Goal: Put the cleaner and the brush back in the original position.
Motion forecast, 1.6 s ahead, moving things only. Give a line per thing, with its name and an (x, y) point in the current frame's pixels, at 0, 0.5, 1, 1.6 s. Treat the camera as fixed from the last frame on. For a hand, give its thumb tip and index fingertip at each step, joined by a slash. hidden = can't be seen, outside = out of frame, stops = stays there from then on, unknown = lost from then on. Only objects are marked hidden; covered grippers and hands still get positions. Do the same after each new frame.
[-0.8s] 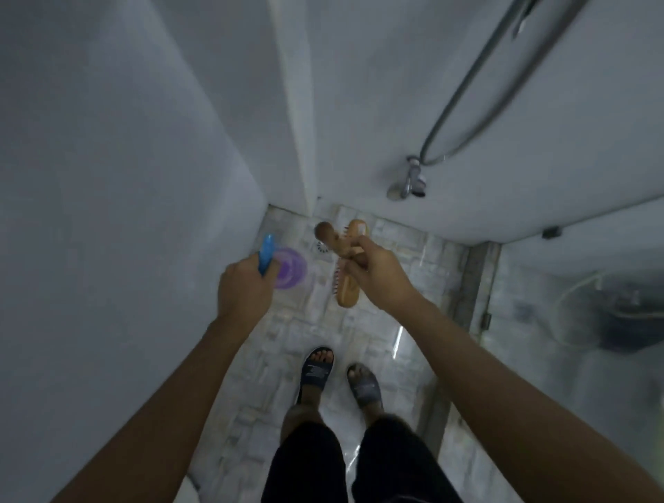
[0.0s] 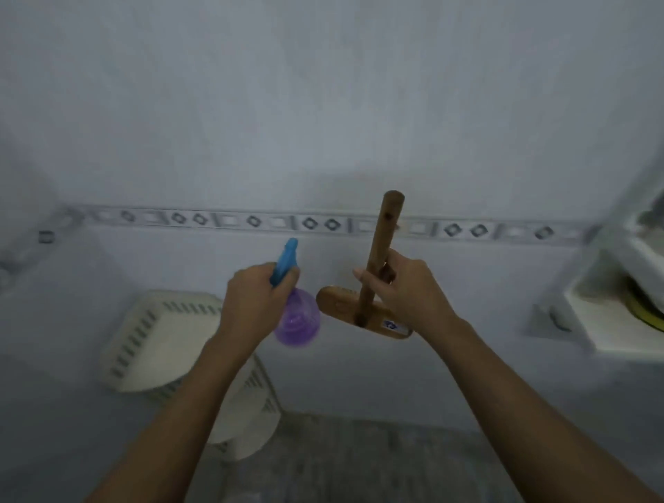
purple spray bottle with blue nozzle: (294, 306) (101, 333) (120, 349) (118, 352)
wooden scrub brush with handle: (369, 290) (143, 294) (146, 317) (145, 318)
left hand: (294, 267)/(278, 297) (94, 295)/(93, 320) (107, 327)/(109, 341) (103, 323)/(92, 339)
right hand: (359, 271)/(373, 276) (124, 262)/(148, 272) (134, 291)/(145, 300) (126, 291)/(142, 300)

